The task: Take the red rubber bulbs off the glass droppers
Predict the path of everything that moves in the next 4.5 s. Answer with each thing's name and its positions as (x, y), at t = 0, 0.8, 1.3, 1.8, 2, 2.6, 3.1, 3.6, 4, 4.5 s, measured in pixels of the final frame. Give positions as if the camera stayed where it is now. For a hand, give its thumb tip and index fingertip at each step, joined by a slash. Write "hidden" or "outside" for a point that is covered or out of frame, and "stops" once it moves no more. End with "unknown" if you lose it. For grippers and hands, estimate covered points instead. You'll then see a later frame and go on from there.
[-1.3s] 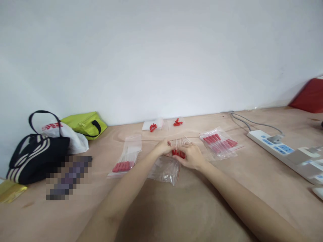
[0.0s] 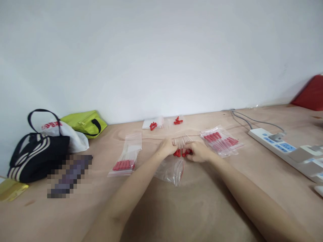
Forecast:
clear zip bag: (169, 171) (169, 171) (168, 172) (164, 173) (166, 174) (134, 142) stops
clear zip bag: (125, 161) (125, 161) (125, 161) (125, 161) (125, 161) (125, 161) (130, 160) (153, 158) stops
left hand: (178, 147)/(174, 151) (177, 143)/(175, 146) (165, 166)/(167, 158) (159, 165)/(155, 154) (160, 170)/(156, 161) (129, 150)/(123, 140) (127, 173)/(131, 172) (163, 166)/(163, 170) (167, 167)/(164, 169) (166, 164)/(163, 168)
right hand: (190, 157)/(184, 156) (185, 156)/(185, 154) (179, 176)/(171, 179) (176, 178)/(174, 172) (182, 194)/(177, 180) (188, 193)/(177, 183) (181, 184)/(177, 179) (168, 166)/(169, 167) (164, 160)/(165, 165) (166, 161)/(168, 166)

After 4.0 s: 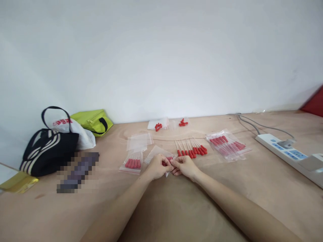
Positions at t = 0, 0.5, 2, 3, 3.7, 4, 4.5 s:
clear zip bag: (159, 158) (160, 159) (163, 171) (165, 171) (165, 167) (166, 169) (167, 174)
bunch of red-bulb glass droppers: hidden hidden (168, 169) (168, 172) (175, 167) (187, 159) (202, 138)
left hand: (172, 168)/(170, 169) (172, 165)/(169, 168) (162, 181)/(164, 166) (163, 179)/(165, 170) (162, 172)/(165, 169) (161, 170)/(164, 171) (170, 159)/(171, 154)
right hand: (170, 160)/(171, 166) (172, 162)/(174, 166) (177, 171)/(170, 169) (173, 180)/(171, 177) (177, 172)/(175, 170) (190, 163)/(186, 159) (204, 141)/(201, 137)

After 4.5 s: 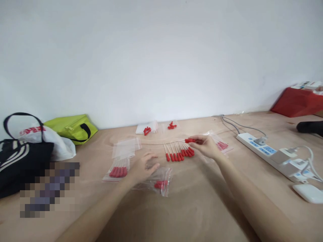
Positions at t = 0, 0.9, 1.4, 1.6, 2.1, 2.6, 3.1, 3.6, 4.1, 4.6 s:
bunch of red-bulb glass droppers: (188, 141) (180, 151) (180, 152) (179, 152) (178, 152) (178, 152) (178, 152) hidden hidden hidden
bunch of red-bulb glass droppers: (158, 184) (158, 184) (158, 184) (158, 184) (158, 184) (165, 185) (193, 143) (187, 147) (187, 150) (187, 152)
left hand: (158, 165)/(159, 159) (176, 166)/(176, 147) (175, 166)/(173, 145) (168, 162)/(168, 145) (149, 187)/(155, 174) (152, 189)/(155, 170) (150, 192)/(154, 170) (151, 202)/(159, 181) (148, 193)/(155, 177) (153, 175)/(157, 170)
right hand: (191, 144)/(188, 140) (179, 152)/(178, 150) (186, 163)/(188, 150) (183, 161)/(187, 150) (166, 188)/(165, 188) (168, 192)/(164, 188) (195, 146)/(194, 142) (186, 150)/(185, 146) (186, 153)/(184, 150) (183, 156)/(185, 152)

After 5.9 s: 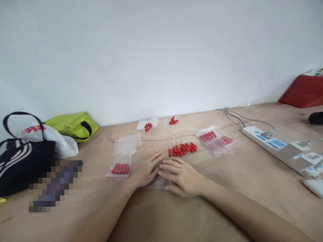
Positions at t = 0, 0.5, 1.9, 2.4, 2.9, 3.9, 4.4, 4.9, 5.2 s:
clear zip bag: (157, 175) (151, 175) (128, 147) stops
clear zip bag: (120, 167) (120, 167) (142, 186) (163, 179) (166, 174) (165, 178) stops
left hand: (161, 167)/(165, 158) (152, 164)/(148, 165) (137, 183)/(142, 178) (158, 181)/(165, 170) (162, 173)/(164, 164) (172, 167)/(174, 169) (172, 168)/(176, 168) (172, 167)/(173, 170) (173, 167)/(174, 170)
right hand: (168, 188)/(160, 174) (171, 196)/(163, 183) (170, 185)/(164, 169) (177, 165)/(179, 167) (173, 173)/(178, 176) (177, 173)/(178, 176) (178, 174)/(179, 176) (177, 173)/(179, 176) (174, 170)/(179, 176)

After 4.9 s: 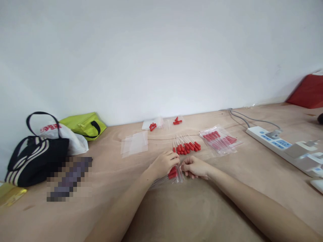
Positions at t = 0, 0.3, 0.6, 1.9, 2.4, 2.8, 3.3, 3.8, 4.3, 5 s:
bunch of red-bulb glass droppers: hidden hidden hidden (175, 174) (173, 173) (176, 172) (182, 172) (184, 172) (184, 171) (199, 155)
left hand: (176, 164)/(178, 167) (177, 164)/(178, 167) (178, 165)/(177, 167) (166, 185)/(171, 167) (160, 171)/(161, 162) (157, 168)/(154, 168) (169, 183)/(173, 167) unknown
right hand: (182, 170)/(183, 173) (178, 167)/(183, 173) (179, 165)/(183, 172) (181, 181)/(181, 174) (181, 180)/(178, 170) (182, 181)/(179, 171) (183, 180)/(181, 174) (187, 178)/(184, 173) (186, 179)/(184, 173) (203, 157)/(199, 154)

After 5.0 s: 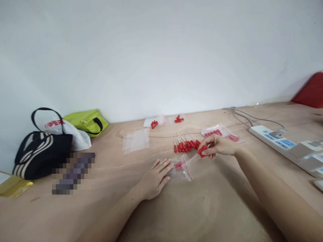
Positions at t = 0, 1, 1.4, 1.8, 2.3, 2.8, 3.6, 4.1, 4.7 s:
clear zip bag: (174, 170) (173, 171) (173, 171) (173, 170) (171, 169) (171, 168) (173, 170) (173, 171) (143, 157)
bunch of red-bulb glass droppers: (200, 153) (167, 144) (169, 145) stops
bunch of red-bulb glass droppers: (178, 166) (178, 166) (178, 166) (178, 166) (178, 166) (177, 170) (209, 141) (175, 140) (173, 145)
left hand: (169, 178)/(174, 166) (171, 142)/(172, 145) (170, 143)/(170, 147) (166, 143)/(166, 149) (171, 173)/(175, 163) (173, 179)/(175, 162) (175, 183)/(183, 176) (170, 164)/(169, 158) (142, 156)/(136, 156)
right hand: (204, 155)/(200, 152) (191, 156)/(194, 158) (189, 166)/(188, 168) (187, 165)/(186, 166) (184, 168)/(179, 166) (182, 174)/(183, 167) (214, 140)/(212, 137) (179, 144)/(173, 141) (172, 151)/(172, 149)

